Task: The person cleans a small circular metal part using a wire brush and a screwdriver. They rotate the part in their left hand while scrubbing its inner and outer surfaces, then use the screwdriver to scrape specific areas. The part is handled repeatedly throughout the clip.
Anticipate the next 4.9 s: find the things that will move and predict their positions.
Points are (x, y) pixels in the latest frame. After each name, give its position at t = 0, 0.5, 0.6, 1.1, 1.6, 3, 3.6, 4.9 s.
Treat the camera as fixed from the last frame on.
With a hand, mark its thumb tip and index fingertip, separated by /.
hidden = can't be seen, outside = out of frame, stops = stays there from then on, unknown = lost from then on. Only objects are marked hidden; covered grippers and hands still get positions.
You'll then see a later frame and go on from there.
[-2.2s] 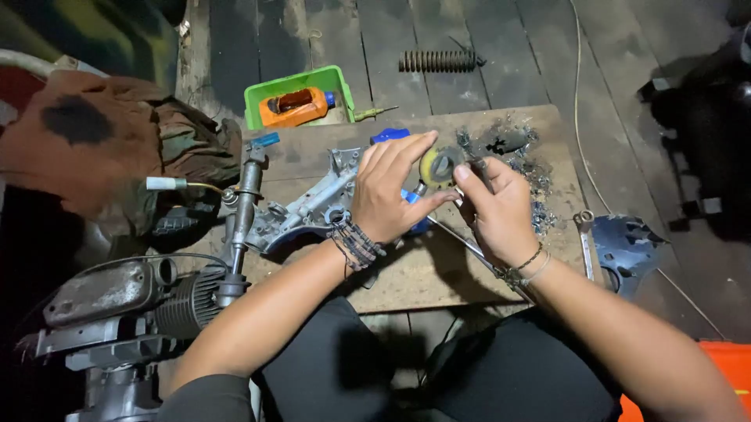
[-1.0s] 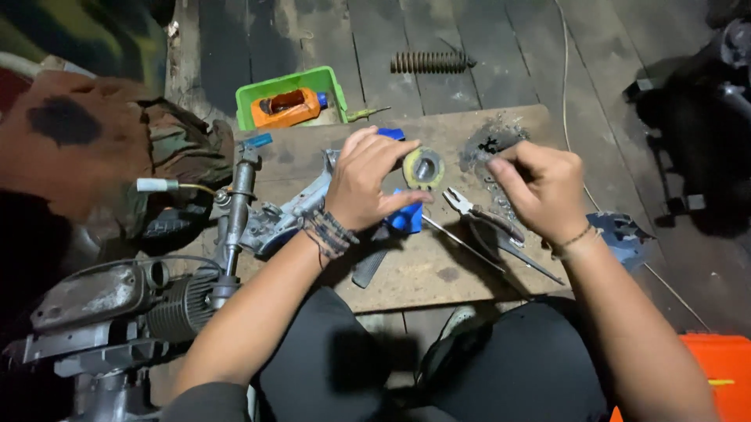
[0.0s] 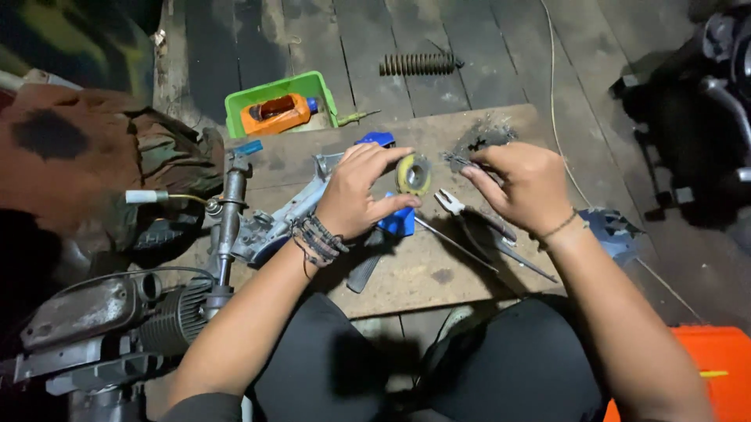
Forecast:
yellowish circular metal ring part: (413, 175) (419, 173) (421, 174) (429, 172) (410, 177) stops
small wire brush: (462, 163) (475, 138) (462, 147) (461, 152) (437, 183) (444, 190) (450, 168) (447, 171)
left hand: (420, 204)/(410, 147) (423, 195)/(419, 146) (424, 197)/(422, 149) (440, 211)/(421, 141) (419, 205)/(414, 150) (420, 206)/(414, 149) (417, 200)/(412, 142) (418, 206)/(412, 149)
right hand: (471, 170)/(478, 165) (484, 151)/(472, 164) (474, 152)/(460, 164) (449, 165)/(452, 177) (453, 183)/(456, 187) (458, 194)/(462, 190) (467, 174)/(471, 173) (462, 174)/(478, 180)

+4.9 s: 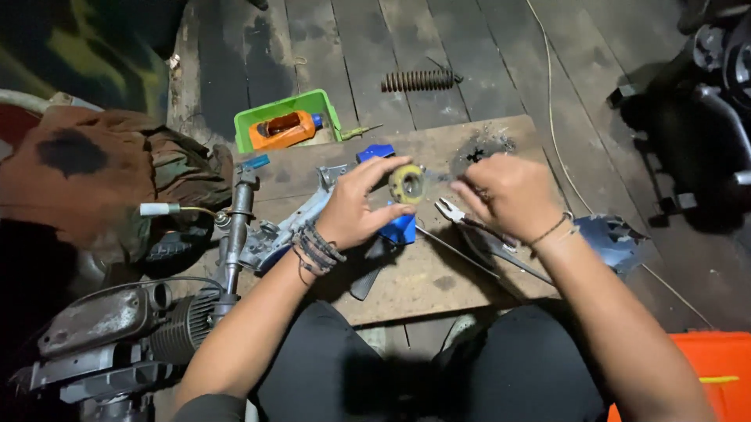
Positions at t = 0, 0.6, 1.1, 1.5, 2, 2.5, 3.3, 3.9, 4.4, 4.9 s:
yellowish circular metal ring part: (407, 184) (406, 183) (408, 186) (414, 190) (422, 194) (418, 187) (426, 191) (409, 193) stops
small wire brush: (445, 178) (433, 201) (454, 180) (447, 190) (472, 187) (495, 144) (482, 165) (436, 196) (460, 174) (464, 183)
left hand: (416, 212)/(410, 158) (415, 211)/(409, 157) (413, 207)/(413, 158) (414, 204)/(423, 163) (420, 211)/(431, 172) (419, 210)/(426, 159) (437, 222)/(429, 163) (419, 217)/(410, 170) stops
right hand: (459, 181)/(476, 186) (448, 205)/(455, 204) (467, 182)/(480, 189) (463, 192)/(468, 196) (480, 193)/(484, 195) (505, 157)/(488, 179) (448, 186)/(468, 177) (449, 195)/(450, 194) (471, 174)/(479, 181) (476, 188)/(482, 185)

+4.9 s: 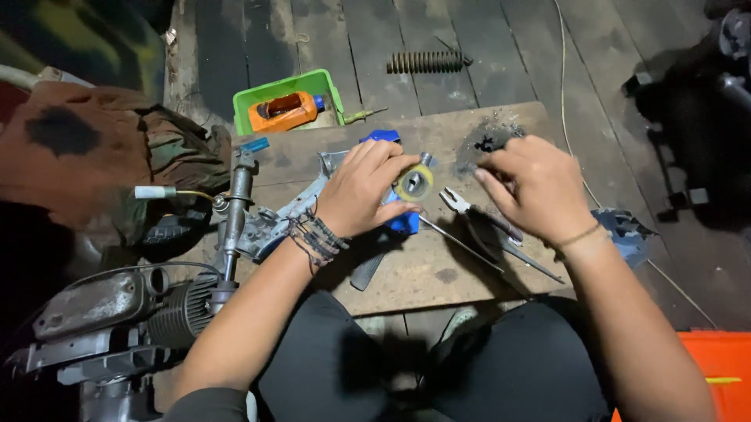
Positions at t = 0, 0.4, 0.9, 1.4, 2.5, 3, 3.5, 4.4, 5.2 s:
yellowish circular metal ring part: (413, 183) (421, 185) (425, 171) (412, 165) (413, 171) (409, 167) (429, 165) (420, 180) (423, 199)
small wire brush: (471, 169) (477, 155) (459, 155) (455, 162) (464, 149) (478, 144) (469, 152) (458, 179) (455, 184)
left hand: (422, 206)/(419, 157) (428, 208)/(425, 158) (428, 195)/(420, 130) (421, 192)/(410, 136) (420, 200)/(413, 142) (418, 194)/(410, 136) (429, 190)/(414, 129) (427, 205)/(420, 151) (428, 228)/(431, 172)
right hand: (482, 174)/(490, 171) (489, 165)/(489, 157) (450, 175)/(452, 179) (469, 159)/(465, 185) (476, 156)/(481, 153) (485, 156)/(482, 151) (452, 173)/(455, 170) (468, 180)/(472, 177) (468, 182)/(471, 176)

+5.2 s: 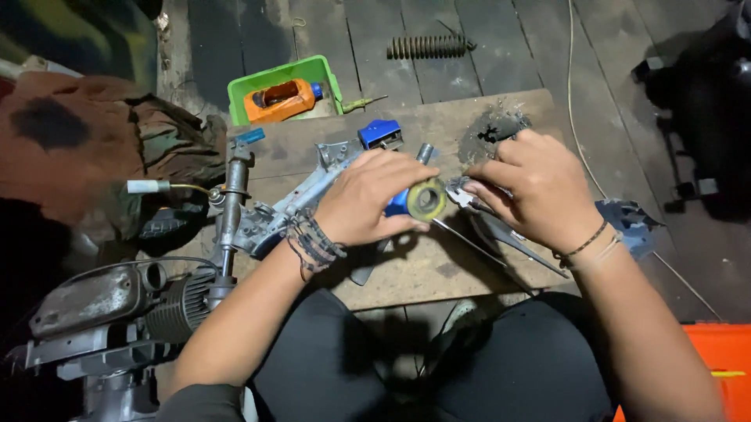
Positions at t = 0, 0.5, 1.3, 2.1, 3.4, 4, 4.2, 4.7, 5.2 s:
yellowish circular metal ring part: (426, 199) (428, 204) (425, 188) (407, 160) (429, 181) (431, 166) (419, 169) (423, 175) (424, 179)
small wire brush: (459, 184) (452, 190) (450, 177) (463, 163) (475, 138) (470, 144) (465, 146) (453, 163) (441, 177)
left hand: (431, 229)/(434, 171) (429, 236)/(437, 177) (427, 217)/(426, 159) (415, 184)/(405, 125) (439, 211)/(433, 149) (429, 193)/(422, 161) (416, 174)/(404, 180) (419, 187)/(399, 191) (423, 196)/(398, 193)
right hand: (473, 182)/(476, 175) (466, 192)/(475, 187) (464, 177)/(472, 174) (476, 171)/(482, 165) (485, 147)/(488, 145) (448, 169)/(452, 165) (460, 161)/(462, 155) (464, 173)/(477, 184) (448, 180)/(463, 197)

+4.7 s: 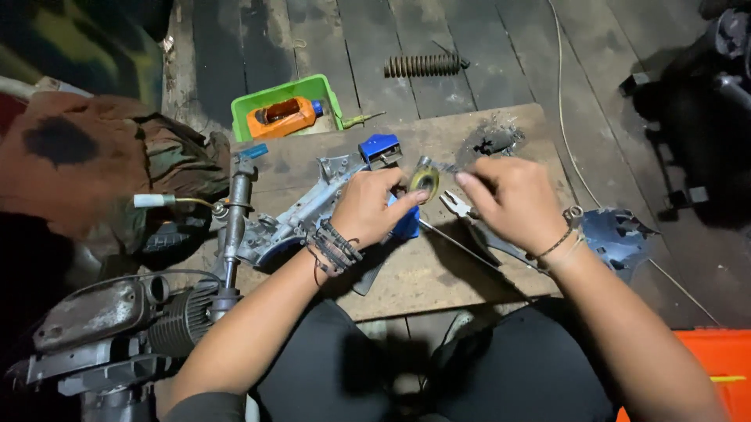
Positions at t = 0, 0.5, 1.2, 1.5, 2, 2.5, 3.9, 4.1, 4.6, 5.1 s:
yellowish circular metal ring part: (424, 183) (425, 186) (425, 188) (427, 189) (423, 176) (422, 183) (376, 147) (376, 143) (378, 147) (390, 154)
small wire brush: (452, 171) (441, 184) (438, 184) (440, 190) (461, 157) (445, 164) (448, 187) (448, 187) (448, 187) hidden
long thin screwdriver: (461, 246) (461, 246) (461, 246) (461, 246) (461, 246) (461, 246) (465, 241) (471, 211) (427, 180) (398, 182)
left hand: (421, 195)/(400, 199) (425, 203)/(400, 201) (422, 206)/(406, 201) (419, 206)/(407, 194) (417, 188)/(410, 166) (426, 207)/(417, 188) (395, 165)/(372, 121) (393, 163)/(372, 123) (391, 158)/(379, 123) (398, 172)/(390, 125)
right hand: (463, 180)/(476, 190) (448, 187)/(462, 203) (443, 192)/(460, 209) (445, 199)/(456, 216) (462, 165)/(463, 182) (443, 179)/(452, 190) (453, 235)/(466, 224) (466, 202)/(474, 193) (457, 195)/(436, 160) (450, 213)/(418, 168)

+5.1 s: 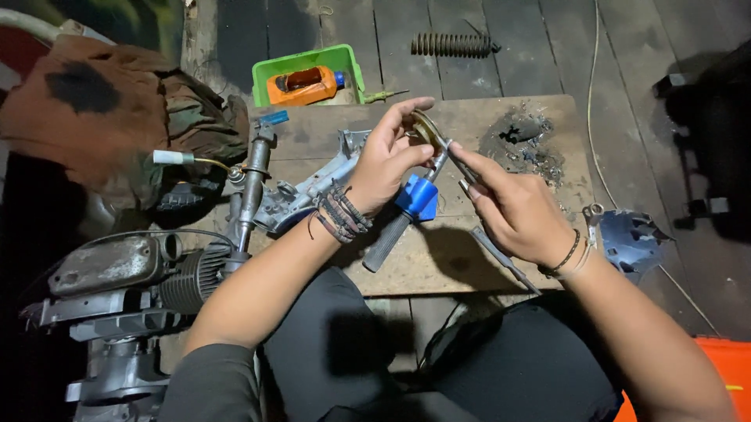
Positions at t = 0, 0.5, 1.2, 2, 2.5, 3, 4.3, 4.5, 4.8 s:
yellowish circular metal ring part: (424, 130) (420, 127) (435, 146) (414, 128) (429, 141) (436, 148) (416, 134) (422, 137) (430, 144)
left hand: (431, 149)/(427, 101) (428, 142)/(423, 92) (447, 159)/(452, 118) (423, 147)/(412, 88) (437, 158)/(435, 109) (444, 169)/(447, 116) (424, 154)/(423, 99) (428, 154)/(428, 102) (433, 164)/(440, 113)

